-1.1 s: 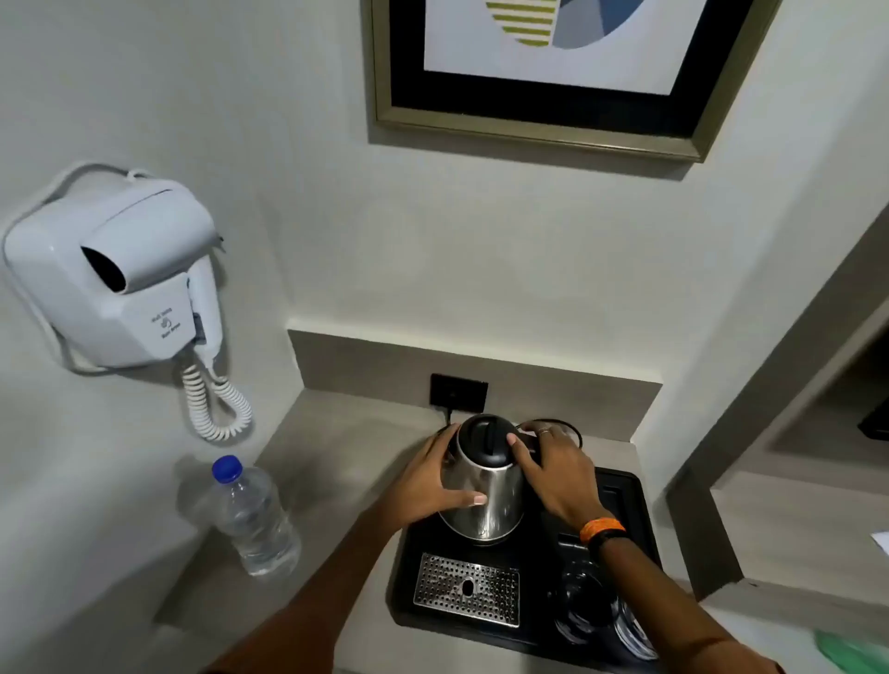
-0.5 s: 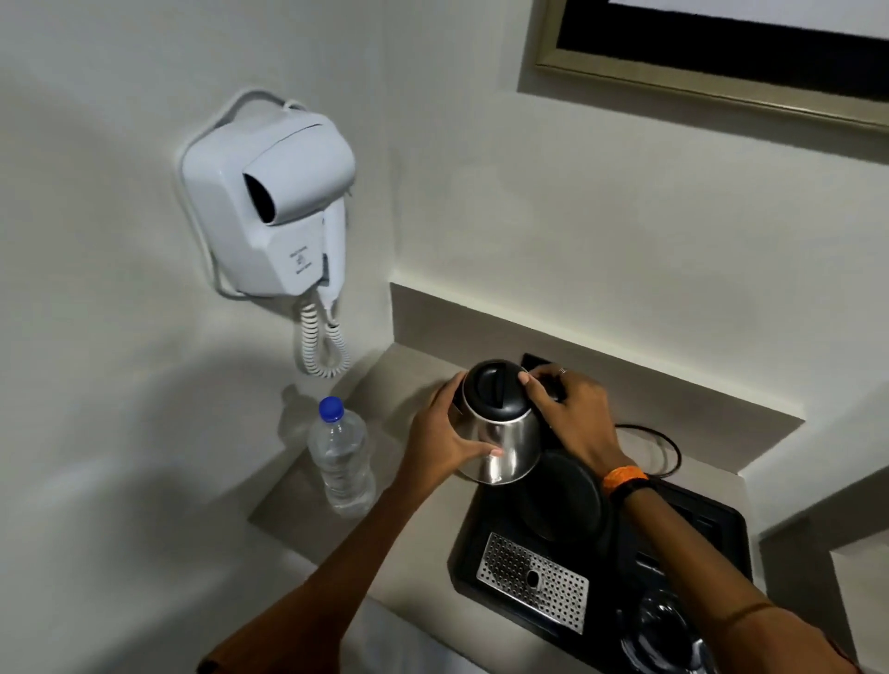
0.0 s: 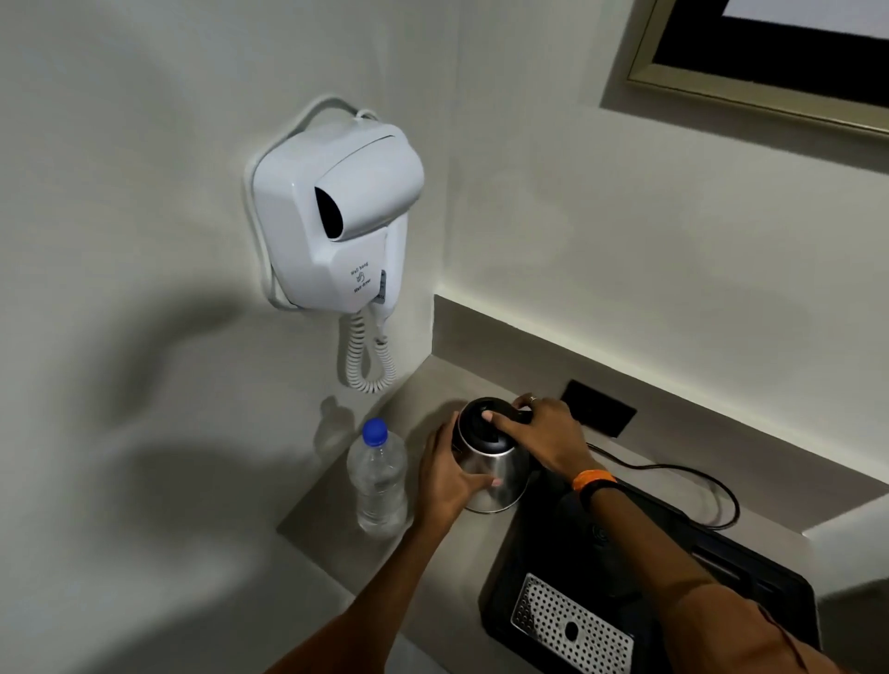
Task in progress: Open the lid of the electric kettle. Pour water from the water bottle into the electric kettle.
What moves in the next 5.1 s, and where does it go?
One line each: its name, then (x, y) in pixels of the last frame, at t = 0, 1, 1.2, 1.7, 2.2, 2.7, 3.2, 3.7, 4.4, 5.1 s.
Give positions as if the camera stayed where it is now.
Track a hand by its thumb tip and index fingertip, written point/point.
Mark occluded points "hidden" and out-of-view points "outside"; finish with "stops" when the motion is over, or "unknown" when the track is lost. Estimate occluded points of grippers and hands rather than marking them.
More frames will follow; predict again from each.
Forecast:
clear plastic water bottle: (378, 481) (378, 481) (378, 481) (378, 481) (378, 481) (388, 464) (404, 438) (376, 440) (379, 445) (386, 448)
left hand: (506, 485)/(460, 417) (487, 474)/(436, 418) (423, 449)/(412, 420) (394, 435)/(386, 412) (405, 455)/(367, 424) (412, 482)/(377, 458) (397, 482)/(394, 429) (384, 479)/(387, 420) (384, 486)/(386, 422) (395, 490)/(390, 427)
right hand: (485, 414)/(509, 416) (540, 405)/(522, 415) (541, 403)/(522, 410) (548, 404)/(536, 397) (544, 407)/(530, 403) (544, 410)/(533, 406) (544, 403)/(537, 397) (544, 404)/(537, 397) (539, 409)/(532, 400) (539, 417)/(530, 403)

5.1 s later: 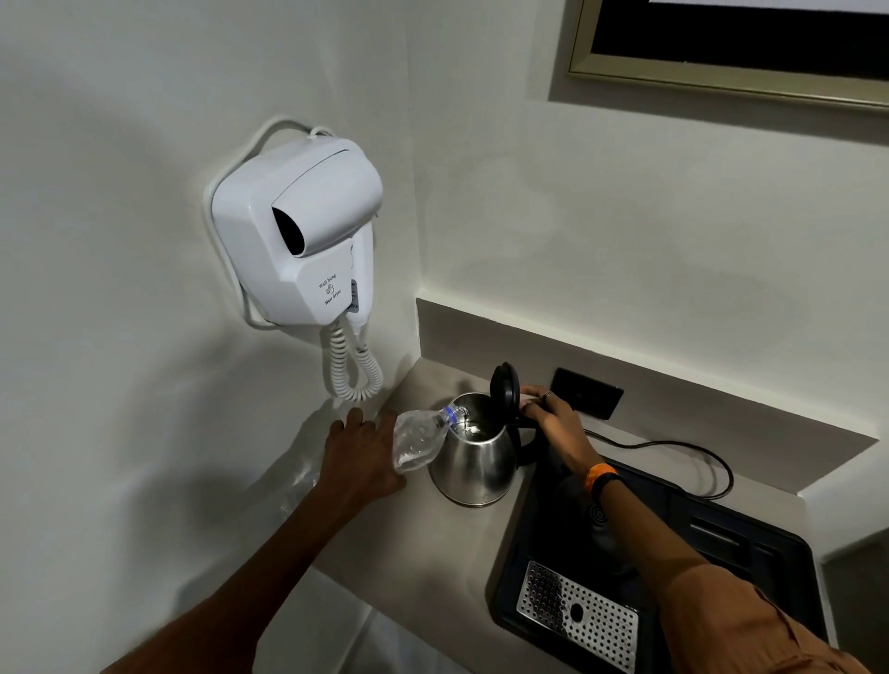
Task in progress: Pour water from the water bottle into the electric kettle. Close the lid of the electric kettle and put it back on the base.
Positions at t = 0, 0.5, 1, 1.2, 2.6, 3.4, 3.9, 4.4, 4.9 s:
stainless steel electric kettle: (475, 453) (472, 452) (471, 454) (470, 453) (470, 453) (478, 447) (579, 452) (627, 496) (623, 508)
clear plastic water bottle: (378, 453) (393, 479) (390, 495) stops
left hand: (390, 493)/(380, 433) (423, 492)/(375, 454) (361, 461)/(346, 443) (404, 417)/(389, 398) (406, 426)/(396, 401) (505, 470)/(435, 409) (604, 485)/(546, 377) (653, 529)/(590, 410) (648, 543)/(578, 424)
right hand: (526, 407)/(516, 395) (525, 406)/(515, 395) (526, 407)/(515, 397) (526, 406)/(514, 396) (467, 406)/(483, 402) (542, 440)/(527, 414) (657, 469)/(661, 427) (708, 521)/(714, 479) (703, 534)/(710, 489)

